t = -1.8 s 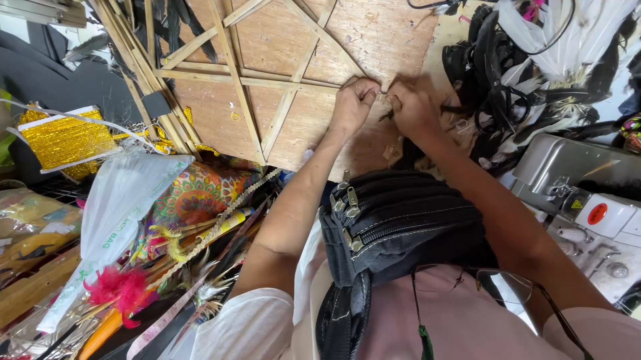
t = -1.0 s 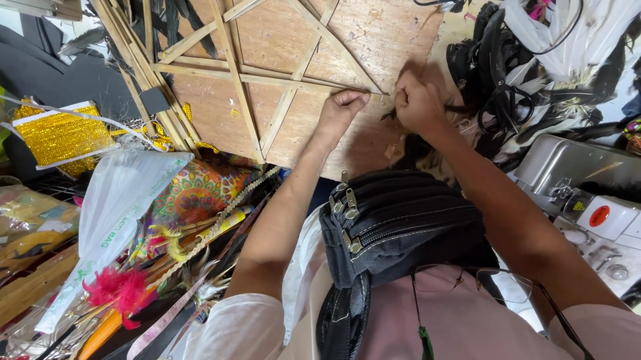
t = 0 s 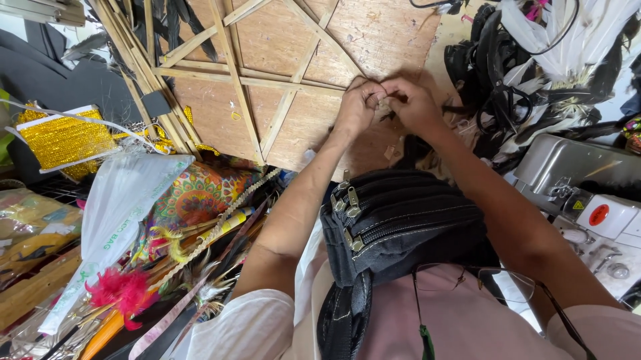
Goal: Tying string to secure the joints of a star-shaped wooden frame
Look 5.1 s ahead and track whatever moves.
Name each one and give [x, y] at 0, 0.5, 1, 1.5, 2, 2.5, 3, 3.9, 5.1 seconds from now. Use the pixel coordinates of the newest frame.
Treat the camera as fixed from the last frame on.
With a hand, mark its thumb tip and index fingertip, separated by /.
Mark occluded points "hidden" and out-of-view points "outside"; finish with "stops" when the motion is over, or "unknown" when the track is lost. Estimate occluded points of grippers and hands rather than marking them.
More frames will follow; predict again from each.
right hand: [382, 99]/[378, 88] [389, 96]/[391, 98] [389, 90]/[387, 92] [383, 99]/[391, 97] [387, 98]/[389, 98] [392, 86]/[390, 93] [402, 81]/[395, 85] [391, 97]/[390, 96] [384, 96]/[382, 97]

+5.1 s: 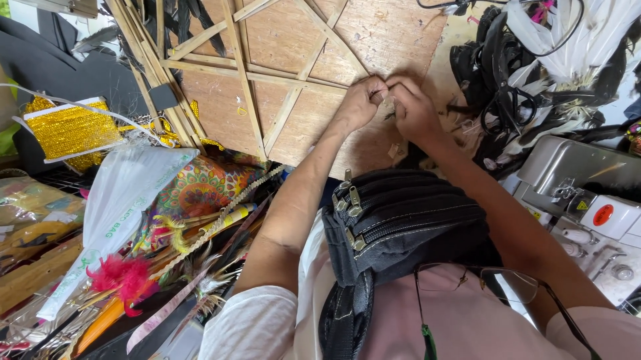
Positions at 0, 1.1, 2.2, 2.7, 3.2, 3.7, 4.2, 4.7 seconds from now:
left hand: [386, 96]/[387, 97] [386, 95]/[387, 92] [385, 90]/[386, 89] [380, 93]/[386, 92] [385, 90]/[388, 89] [384, 93]/[385, 91] [361, 117]/[373, 112] [359, 118]/[369, 108]
right hand: [388, 94]/[386, 94] [387, 92]/[389, 92] [388, 94]/[386, 94] [392, 92]/[391, 92] [389, 94]/[389, 89] [391, 88]/[388, 91] [396, 81]/[394, 83] [393, 83]/[392, 88]

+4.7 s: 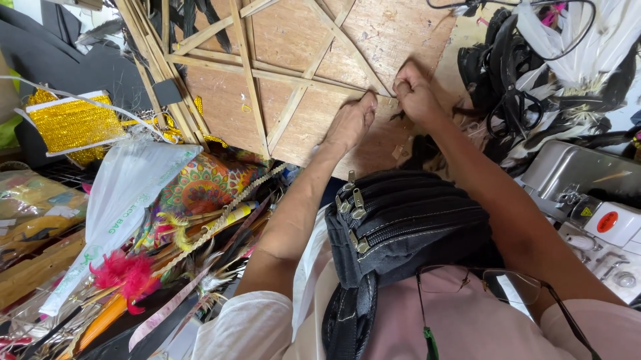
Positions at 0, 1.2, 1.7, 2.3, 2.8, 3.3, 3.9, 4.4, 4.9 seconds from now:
left hand: [365, 117]/[376, 107] [396, 96]/[398, 92] [391, 91]/[391, 93] [387, 94]/[395, 96] [390, 92]/[392, 94] [395, 94]/[397, 92] [391, 89]/[392, 87] [392, 92]/[393, 91] [392, 94]/[393, 92]
right hand: [400, 83]/[400, 88] [398, 83]/[399, 87] [394, 92]/[395, 92] [395, 92]/[396, 94] [390, 99]/[395, 92] [399, 81]/[397, 85] [391, 93]/[391, 89] [397, 98]/[400, 95] [397, 96]/[398, 94]

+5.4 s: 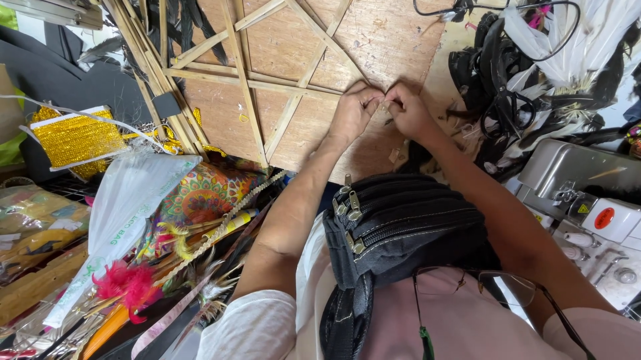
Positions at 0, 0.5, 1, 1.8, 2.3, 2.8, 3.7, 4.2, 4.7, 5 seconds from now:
left hand: [384, 99]/[387, 96] [383, 103]/[386, 102] [382, 103]/[383, 103] [386, 98]/[388, 96] [383, 100]/[386, 95] [383, 106]/[386, 104] [381, 106]/[384, 103] [384, 103]/[387, 105] [378, 112]/[381, 107] [376, 119]/[375, 119]
right hand: [386, 105]/[386, 100] [387, 102]/[388, 100] [382, 102]/[384, 101] [382, 100]/[383, 98] [385, 103]/[384, 98] [389, 105]/[384, 104] [388, 104]/[387, 103] [384, 114]/[392, 105] [389, 93]/[390, 101] [392, 87]/[393, 91]

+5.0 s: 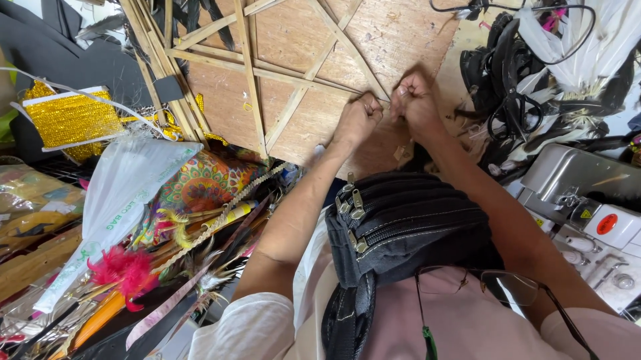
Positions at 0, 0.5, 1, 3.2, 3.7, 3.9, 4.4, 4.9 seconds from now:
small black thread snips: hidden hidden hidden hidden [451, 99] [451, 111] [440, 119] [450, 119]
left hand: [382, 116]/[381, 116] [375, 116]/[380, 112] [371, 114]/[378, 110] [133, 48]/[142, 63] [384, 121]/[398, 93] [402, 115]/[404, 99] [406, 114]/[400, 96] [408, 105]/[410, 109]
right hand: [401, 84]/[402, 88] [394, 101]/[385, 94] [397, 104]/[384, 97] outside [450, 100]/[453, 102] [452, 117]/[455, 120] [426, 124]/[438, 130] [436, 119]/[450, 134]

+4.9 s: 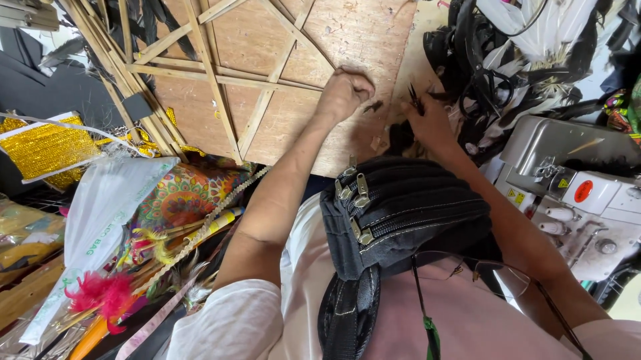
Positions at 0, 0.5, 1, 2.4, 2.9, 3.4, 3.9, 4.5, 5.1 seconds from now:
star-shaped wooden frame: [248, 36] [246, 39] [246, 44] [222, 37] [254, 35] outside [258, 27] [267, 29] [258, 34]
small black thread snips: [416, 101] [382, 107] [359, 100] hidden hidden [415, 42] hidden hidden hidden
left hand: [374, 92]/[376, 95] [348, 75]/[354, 77] [344, 77]/[351, 76] [325, 115]/[328, 123] [220, 26]/[191, 2] [143, 4]/outside [261, 73]/[267, 93] [315, 95]/[316, 94] [187, 122]/[215, 116]
right hand: [403, 102]/[418, 116] [378, 113]/[385, 114] [363, 106]/[367, 106] [341, 115]/[324, 102] [344, 96]/[362, 97] [430, 39]/[413, 53] [343, 119]/[351, 125] [336, 121]/[337, 126] [339, 119]/[338, 128]

